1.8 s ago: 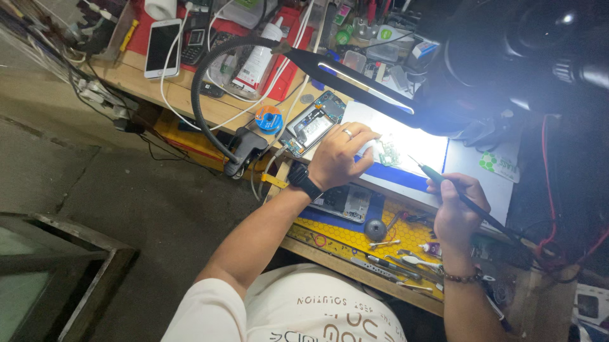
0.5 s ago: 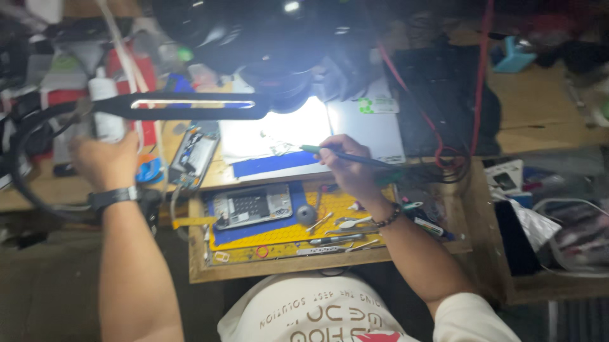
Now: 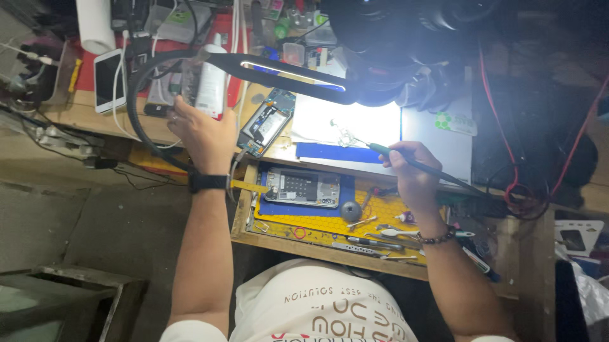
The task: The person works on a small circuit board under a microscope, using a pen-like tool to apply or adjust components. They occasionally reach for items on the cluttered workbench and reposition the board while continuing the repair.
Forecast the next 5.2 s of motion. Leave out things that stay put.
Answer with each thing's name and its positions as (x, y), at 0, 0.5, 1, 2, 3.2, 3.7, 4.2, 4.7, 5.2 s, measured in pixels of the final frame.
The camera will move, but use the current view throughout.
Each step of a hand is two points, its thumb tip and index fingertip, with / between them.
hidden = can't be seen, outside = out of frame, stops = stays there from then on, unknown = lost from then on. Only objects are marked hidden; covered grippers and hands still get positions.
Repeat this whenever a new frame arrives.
green-handled soldering iron: (396, 156) (398, 153) (526, 147) (571, 130) (552, 134) (552, 135) (429, 168) (378, 155) (370, 160)
white glue tube with clear plastic case: (206, 85) (209, 156) (328, 191) (480, 131) (502, 121) stops
left hand: (223, 111)/(177, 97) (227, 187)/(179, 164) (317, 225)/(294, 179) (475, 163)/(448, 117) (467, 161)/(471, 136) (428, 179)/(434, 156) (326, 154)/(321, 137) (337, 156)/(325, 126) (338, 156)/(328, 130)
right hand: (393, 153)/(390, 148) (400, 151)/(397, 146) (499, 147)/(508, 138) (531, 136)/(554, 123) (513, 141)/(534, 128) (513, 142)/(531, 131) (421, 170)/(420, 154) (371, 151)/(375, 146) (362, 159)/(367, 150)

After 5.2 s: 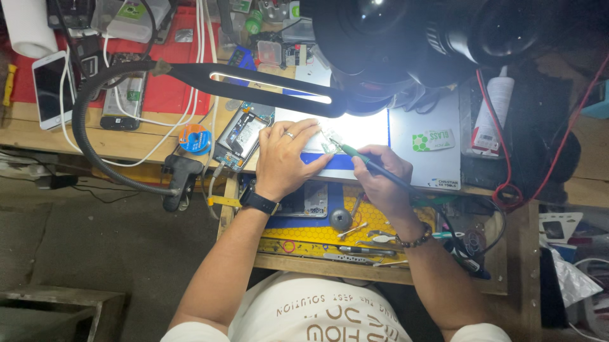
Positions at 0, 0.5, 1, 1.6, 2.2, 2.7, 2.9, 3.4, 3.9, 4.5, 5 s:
green-handled soldering iron: (364, 160) (362, 158) (369, 155) (370, 157) (389, 149) stops
metal tweezers: (349, 258) (349, 258) (349, 258) (349, 258) (349, 258) (349, 258) (349, 258) (369, 231) (342, 226) (372, 237) hidden
left hand: (330, 157)/(318, 129) (331, 157)/(318, 129) (330, 158)/(319, 130) (328, 160)/(320, 129) (320, 173)/(321, 158) (351, 265)/(347, 259) (362, 269)/(345, 261) (359, 241)/(359, 238) (331, 228)/(331, 223) (368, 247)/(373, 236) (261, 107)/(257, 102)
right hand: (355, 159)/(359, 149) (353, 158)/(359, 150) (361, 152)/(365, 147) (362, 155)/(367, 148) (383, 148)/(384, 143) stops

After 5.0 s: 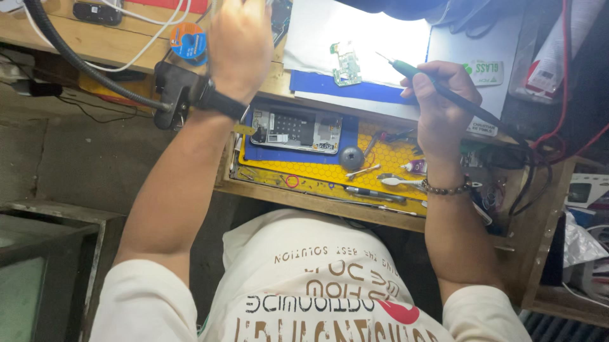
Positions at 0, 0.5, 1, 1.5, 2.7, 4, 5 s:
green-handled soldering iron: (422, 80) (422, 77) (421, 79) (421, 79) (420, 82) (385, 97) (382, 99)
left hand: (267, 9)/(262, 3) outside outside outside (308, 83)/(309, 73) (307, 86)/(309, 75) (307, 88)/(307, 75)
right hand: (419, 76)/(421, 70) (419, 75)/(420, 68) (417, 75)/(419, 68) (418, 75)/(419, 68) (417, 78)/(419, 71) (375, 95)/(379, 82) (371, 97)/(377, 84)

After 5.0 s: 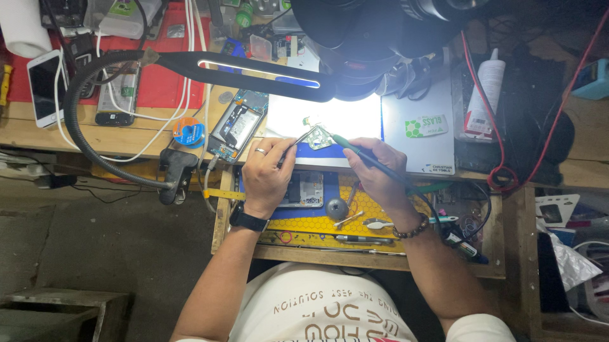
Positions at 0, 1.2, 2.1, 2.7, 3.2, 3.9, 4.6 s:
metal tweezers: (301, 139) (298, 139) (291, 116) (286, 102) stops
left hand: (294, 149)/(294, 140) (291, 146)/(291, 138) (285, 101)/(289, 84) (316, 146)/(310, 118) (320, 147)/(311, 125) (322, 147)/(311, 130) (323, 148)/(311, 132)

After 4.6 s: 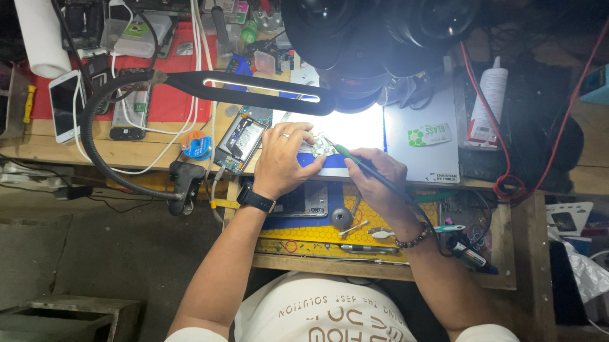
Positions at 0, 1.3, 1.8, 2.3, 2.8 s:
green-handled soldering iron: (356, 160) (426, 158) (424, 89) (425, 111) (431, 117)
clear plastic fume extractor nozzle: (409, 91) (409, 91) (411, 89) (390, 109) (389, 110)
right hand: (346, 160)/(352, 151) (412, 138)/(423, 127) (391, 96)/(419, 69) (380, 127)/(408, 101) (373, 137)/(413, 106)

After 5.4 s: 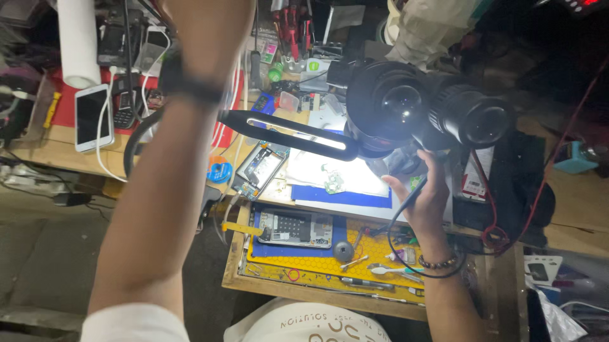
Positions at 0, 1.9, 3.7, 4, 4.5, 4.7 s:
green-handled soldering iron: (428, 176) (450, 218) (450, 223) (442, 223) (437, 222) (437, 222)
clear plastic fume extractor nozzle: (400, 163) (389, 152) stops
right hand: (385, 179)/(421, 153) (420, 231)/(442, 209) (418, 236)/(438, 216) (411, 236)/(430, 216) (407, 237)/(424, 217) (415, 233)/(423, 216)

